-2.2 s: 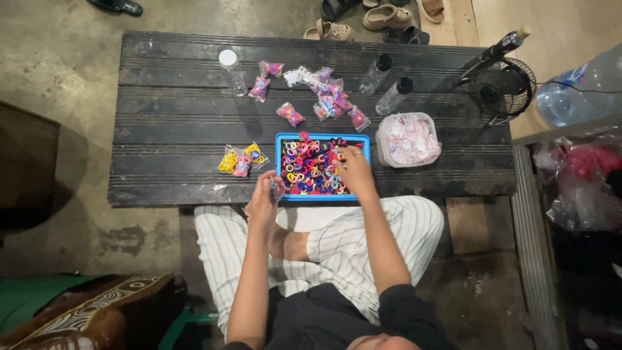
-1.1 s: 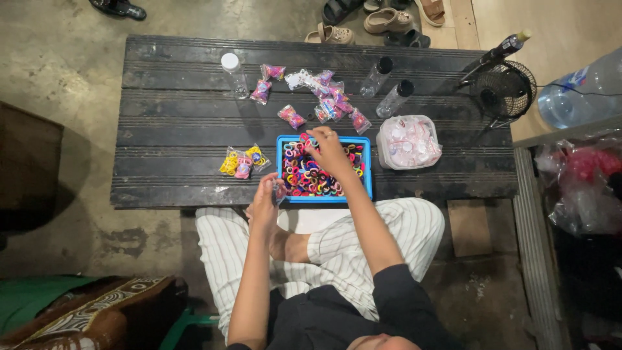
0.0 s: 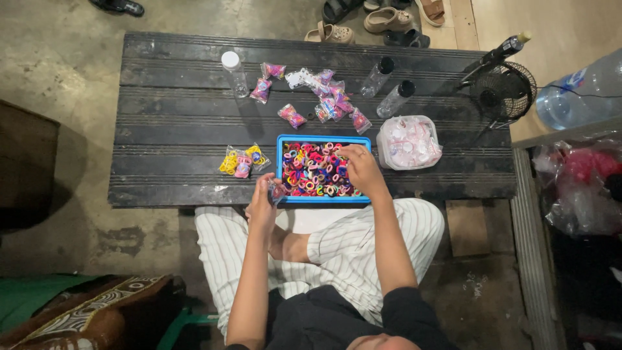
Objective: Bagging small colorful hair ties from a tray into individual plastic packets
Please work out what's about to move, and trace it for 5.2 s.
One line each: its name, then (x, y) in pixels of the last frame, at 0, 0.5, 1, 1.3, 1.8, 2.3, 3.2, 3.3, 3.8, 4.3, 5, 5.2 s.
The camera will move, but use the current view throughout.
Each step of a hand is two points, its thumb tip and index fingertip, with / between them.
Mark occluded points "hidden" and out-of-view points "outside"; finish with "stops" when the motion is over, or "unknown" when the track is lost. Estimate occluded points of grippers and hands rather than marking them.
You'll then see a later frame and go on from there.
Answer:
packet of dark blue-grey hair ties: (276, 192) (254, 179) (258, 171) stops
clear pink-printed plastic packet: hidden hidden hidden hidden hidden hidden (411, 157) (413, 157) (394, 154) (329, 171) stops
left hand: (262, 181)/(271, 174) (267, 178)/(254, 167) (257, 166)/(232, 171) (257, 177)/(242, 177) (302, 172)/(295, 164) (310, 173)/(301, 165) (311, 173)/(305, 169) (311, 172)/(305, 169) (309, 174)/(305, 171) (323, 176)/(319, 174) (315, 175)/(313, 175) (314, 175)/(310, 175)
right hand: (352, 161)/(336, 154) (369, 163)/(360, 154) (371, 165)/(367, 150) (369, 164)/(367, 150) (395, 152)/(398, 138) (392, 157)/(393, 146) (406, 156)/(406, 150) (410, 155)/(410, 150) (403, 150)/(404, 146) (341, 160)/(338, 157) (332, 150)/(327, 153) (336, 152)/(329, 156)

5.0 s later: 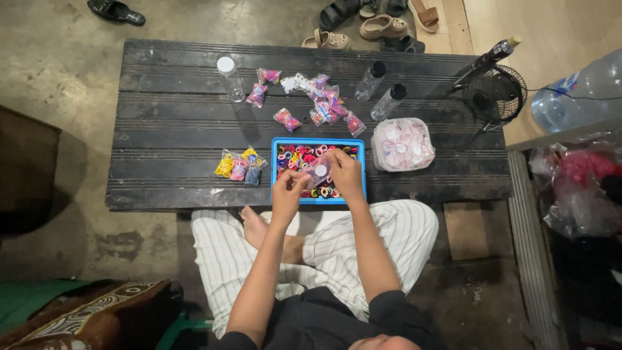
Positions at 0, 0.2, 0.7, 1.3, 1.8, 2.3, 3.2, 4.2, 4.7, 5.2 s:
clear pink-printed plastic packet: (318, 172) (318, 173) (302, 171) (300, 179) (301, 182) (306, 186) (306, 187) (276, 179) (287, 179) (305, 183)
purple hair tie: hidden hidden hidden hidden hidden hidden hidden hidden (333, 166) (316, 178)
left hand: (309, 176)/(307, 176) (307, 176)/(304, 177) (296, 177)/(294, 173) (309, 182)/(304, 180) (308, 186)/(307, 182) (309, 195)/(314, 176) (312, 200)/(309, 180) (291, 186)/(277, 166) (304, 186)/(289, 166) (317, 191)/(310, 172)
right hand: (325, 151)/(320, 155) (329, 154)/(323, 157) (333, 160)/(342, 154) (308, 187)/(305, 177) (310, 179)/(308, 172) (312, 188)/(313, 173) (319, 186)/(321, 170) (335, 178)/(335, 169) (336, 169)/(331, 163) (314, 183)/(312, 176)

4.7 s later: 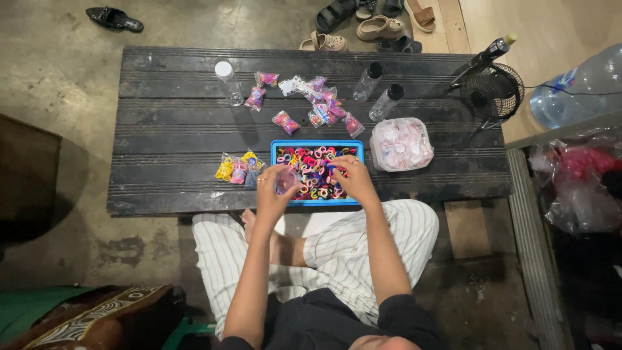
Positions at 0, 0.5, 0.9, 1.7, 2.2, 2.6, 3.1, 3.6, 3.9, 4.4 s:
clear pink-printed plastic packet: (286, 181) (303, 185) (304, 188) (317, 197) (316, 200) (296, 195) stops
purple hair tie: (331, 167) (314, 180) (312, 186) hidden hidden hidden hidden hidden hidden hidden
left hand: (303, 188)/(288, 169) (316, 193)/(309, 174) (315, 198)/(307, 177) (326, 208)/(327, 191) (326, 210)/(323, 193) (308, 205)/(301, 185) (306, 202)/(295, 183) stops
right hand: (334, 170)/(329, 164) (313, 184)/(311, 177) (314, 186)/(311, 182) (322, 197)/(322, 183) (317, 200)/(315, 182) (342, 170)/(343, 159) (366, 161)/(365, 154) (345, 169)/(341, 164) (338, 176)/(335, 170) (342, 170)/(342, 164)

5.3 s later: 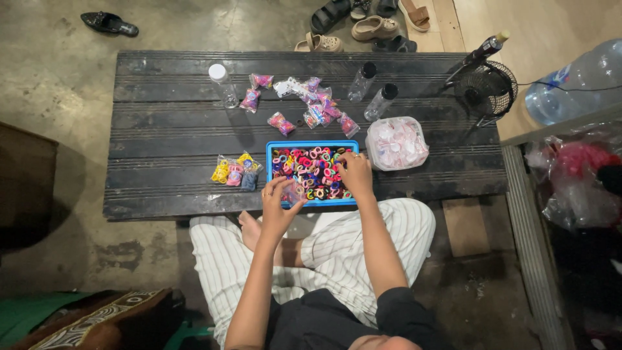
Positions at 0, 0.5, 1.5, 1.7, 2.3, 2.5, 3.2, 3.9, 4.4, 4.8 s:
clear pink-printed plastic packet: (292, 192) (296, 188) (305, 186) (304, 187) (311, 188) (312, 186) (312, 183) (314, 188) (304, 188) (305, 188)
purple hair tie: hidden (336, 161) (314, 181) (313, 187) hidden hidden hidden hidden hidden hidden
left hand: (306, 203)/(293, 182) (309, 198)/(297, 177) (317, 198)/(309, 176) (317, 197)/(309, 178) (321, 197)/(317, 179) (328, 200)/(324, 182) (310, 186)/(305, 178) (318, 186)/(316, 180) (304, 186)/(300, 183) (297, 183)/(296, 180)
right hand: (339, 166)/(339, 161) (339, 164)/(335, 154) (315, 185)/(316, 179) (316, 186)/(316, 182) (317, 191)/(317, 173) (321, 191)/(315, 174) (320, 183)/(319, 169) (313, 184)/(322, 186) (316, 187)/(314, 180) (317, 181)/(312, 175)

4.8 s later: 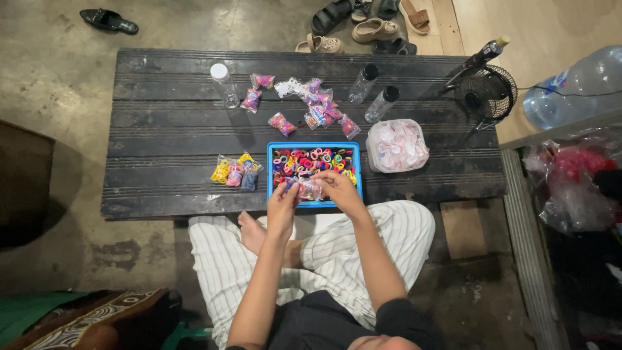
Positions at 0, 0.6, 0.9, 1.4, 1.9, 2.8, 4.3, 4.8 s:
clear pink-printed plastic packet: (304, 189) (311, 191) (315, 196) (310, 198) (308, 201) (284, 191) (293, 190) (298, 189)
left hand: (296, 184)/(295, 181) (320, 204)/(311, 177) (322, 205)/(317, 184) (318, 207)/(315, 193) (311, 208)/(309, 203) (298, 199)/(283, 184) (306, 198)/(292, 181) (309, 196)/(295, 182)
right hand: (317, 182)/(312, 175) (322, 181)/(321, 178) (318, 189)/(317, 186) (316, 196)/(317, 182) (312, 202)/(313, 187) (319, 173)/(317, 164) (321, 170)/(322, 163) (325, 167)/(328, 159)

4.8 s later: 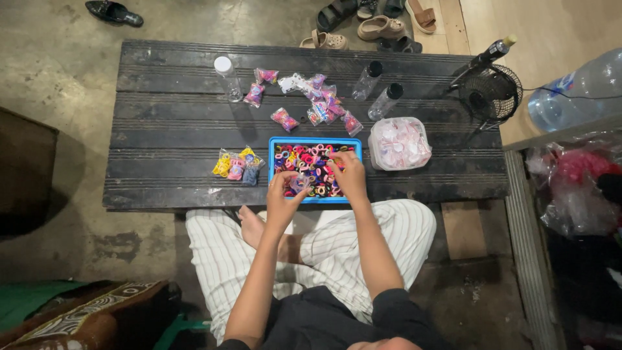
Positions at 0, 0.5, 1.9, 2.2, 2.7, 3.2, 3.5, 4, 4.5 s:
clear pink-printed plastic packet: (298, 183) (300, 181) (284, 181) (276, 184) (280, 179) (305, 181) (309, 185) (315, 186) (314, 195)
purple hair tie: hidden hidden hidden hidden (336, 171) (318, 178) (314, 183) hidden hidden
left hand: (310, 190)/(296, 176) (312, 188)/(298, 173) (296, 182)/(285, 169) (266, 174)/(273, 169) (277, 177)/(283, 170) (312, 186)/(309, 170) (321, 193)/(312, 177) (321, 194)/(318, 179) (317, 198)/(318, 182)
right hand: (327, 162)/(330, 154) (320, 168)/(323, 163) (329, 178)/(327, 169) (337, 185)/(336, 173) (335, 174)/(333, 169) (319, 181)/(323, 173) (316, 185)/(316, 180) (316, 188)/(317, 188) (304, 200)/(313, 199)

